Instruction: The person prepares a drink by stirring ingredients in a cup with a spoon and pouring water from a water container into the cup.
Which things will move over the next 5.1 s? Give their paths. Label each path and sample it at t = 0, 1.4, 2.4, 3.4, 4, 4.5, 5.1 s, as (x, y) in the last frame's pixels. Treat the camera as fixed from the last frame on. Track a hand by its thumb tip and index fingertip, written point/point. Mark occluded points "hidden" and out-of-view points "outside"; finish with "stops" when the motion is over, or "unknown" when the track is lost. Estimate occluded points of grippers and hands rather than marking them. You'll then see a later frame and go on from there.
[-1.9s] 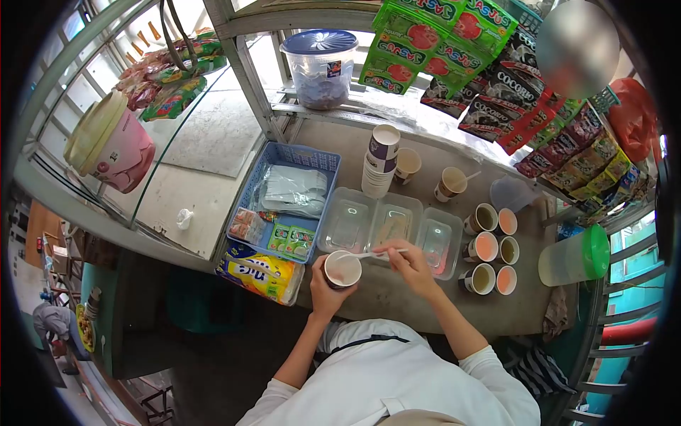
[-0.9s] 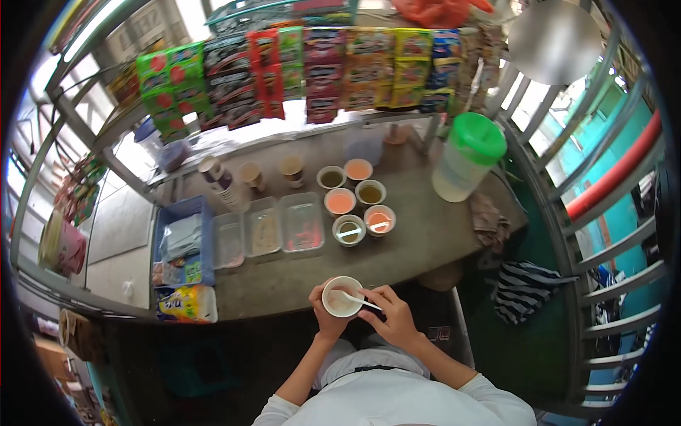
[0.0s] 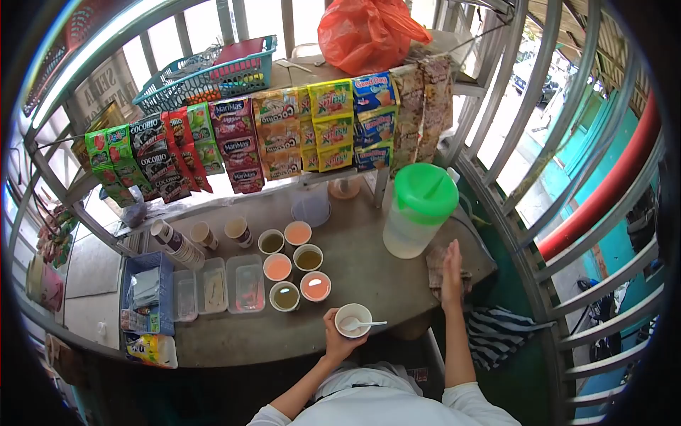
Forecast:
white and purple paper cup: (352, 321) (375, 292) (366, 304) (357, 312) (357, 312) (356, 312) (362, 298)
white plastic spoon: (364, 324) (383, 295) (373, 304) (364, 312) (362, 313) (359, 311) (370, 297)
clear water pitcher with green lid: (419, 210) (413, 228) (391, 254) (381, 258) (379, 259) (378, 259) (391, 246)
left hand: (369, 332)/(338, 310) (388, 306)/(366, 276) (383, 315)/(359, 285) (376, 319)/(348, 292) (374, 320)/(347, 294) (373, 319)/(345, 293) (380, 305)/(352, 281)
right hand: (443, 258)/(455, 242) (437, 201)/(419, 188) (408, 238)/(392, 213) (391, 256)/(376, 229) unknown

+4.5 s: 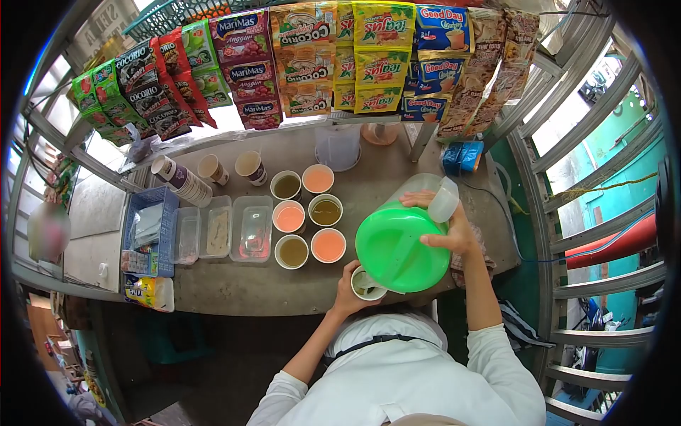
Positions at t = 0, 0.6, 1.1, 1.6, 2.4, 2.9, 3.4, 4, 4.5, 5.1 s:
white and purple paper cup: (368, 284) (378, 272) (394, 256) (380, 268) (379, 272) (378, 275) stops
white plastic spoon: (371, 284) (387, 273) (403, 259) (388, 265) (388, 280) (386, 275) (384, 277) (379, 280) (378, 281) (381, 276)
clear water pitcher with green lid: (408, 237) (427, 227) (464, 182) stops
left hand: (384, 295)/(360, 261) (396, 284)/(370, 251) (409, 272)/(377, 237) (395, 280)/(365, 249) (391, 281)/(371, 257) (387, 287)/(372, 259) (382, 296)/(374, 261) (384, 297)/(371, 262) (381, 296)/(369, 261) (387, 291)/(369, 261)
right hand: (421, 244)/(408, 204) (457, 213)/(440, 178) (508, 161)/(489, 153) (485, 230)/(488, 217) (395, 281)/(397, 281) (394, 286)/(394, 283) (387, 293)/(389, 289) (385, 298)/(385, 293) (385, 300)/(382, 294) (387, 287)/(387, 284)

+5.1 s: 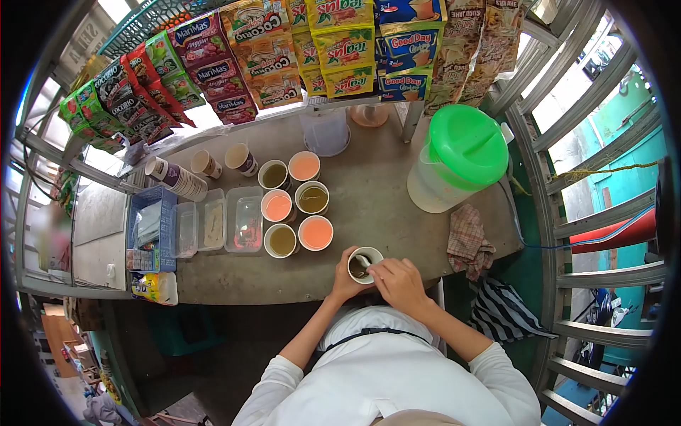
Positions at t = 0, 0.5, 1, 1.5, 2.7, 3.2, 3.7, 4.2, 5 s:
left hand: (379, 277)/(358, 247) (381, 275)/(357, 244) (381, 275)/(359, 244) (382, 276)/(361, 244) (380, 280)/(365, 248) (374, 278)/(360, 250) (368, 272)/(354, 250) stops
right hand: (372, 275)/(373, 271) (377, 266)/(379, 266) (376, 263)/(379, 262) (378, 257)/(381, 256) (375, 280)/(376, 277) (375, 293)/(376, 286) (372, 284)/(375, 280) (368, 288)/(370, 284) (362, 286)/(363, 277)

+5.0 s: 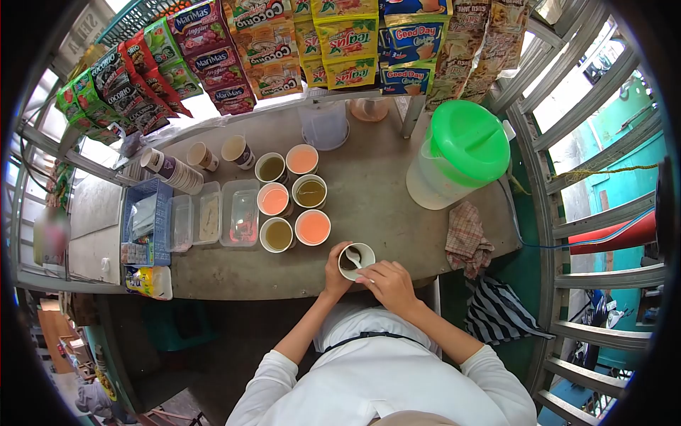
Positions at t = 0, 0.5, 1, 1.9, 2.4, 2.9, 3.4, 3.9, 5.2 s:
left hand: (362, 264)/(345, 245) (363, 263)/(341, 246) (364, 265)/(342, 248) (363, 265)/(339, 249) (361, 263)/(336, 248) (363, 263)/(337, 249) (362, 263)/(335, 250) (367, 258)/(335, 246) (374, 255)/(340, 243)
right hand: (360, 282)/(361, 273) (360, 292)/(360, 283) (360, 279)/(362, 273) (365, 279)/(365, 276) (355, 280)/(355, 275) (367, 291)/(356, 283) (371, 288)/(360, 276) (371, 291)/(360, 280) (369, 275)/(369, 270)

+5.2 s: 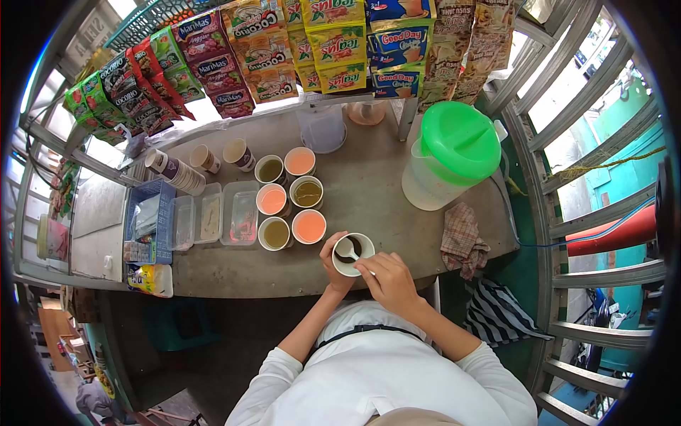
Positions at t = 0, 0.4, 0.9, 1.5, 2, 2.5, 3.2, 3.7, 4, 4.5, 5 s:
white and purple paper cup: (353, 255) (354, 250) (363, 241) (360, 241) (358, 249) (354, 248) (352, 244) stops
white plastic spoon: (354, 256) (354, 254) (360, 244) (365, 237) (362, 252) (356, 248) (361, 246) (357, 243) (355, 240) (349, 240) (346, 246)
left hand: (368, 254)/(335, 241) (367, 250)/(334, 236) (369, 246)/(346, 224) (371, 243)/(343, 226) (369, 247)/(341, 233) (362, 242)/(336, 231) (359, 236)/(333, 230) unknown
right hand: (360, 271)/(361, 266) (363, 263)/(361, 259) (374, 271)/(366, 260) (370, 263)/(368, 255) (373, 278)/(369, 270) (366, 277)/(363, 266) (365, 267)/(367, 258) (359, 258)/(362, 255) (359, 256)/(363, 251) (359, 265)/(357, 258) (354, 275)/(347, 264)

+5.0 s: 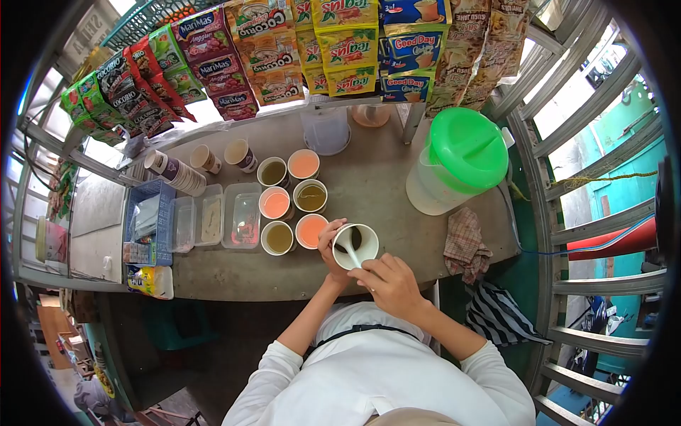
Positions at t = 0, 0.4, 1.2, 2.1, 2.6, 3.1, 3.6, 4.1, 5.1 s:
white and purple paper cup: (355, 247) (356, 249) (371, 257) (364, 256) stops
white plastic spoon: (352, 255) (363, 247) (377, 259) (373, 258) (367, 257) (362, 255) (364, 258) (359, 256) (365, 255)
left hand: (361, 240)/(335, 232) (367, 245)/(337, 235) (375, 255)/(355, 243) (369, 258)/(348, 241) (373, 258)/(347, 239) stops
right hand: (360, 284)/(353, 273) (370, 278)/(368, 270) (382, 265)/(386, 266) (383, 263)/(383, 266) (376, 263)/(375, 262) (369, 262)/(370, 262) (372, 269)/(375, 268) (368, 265)/(369, 264) (374, 265)/(374, 265)

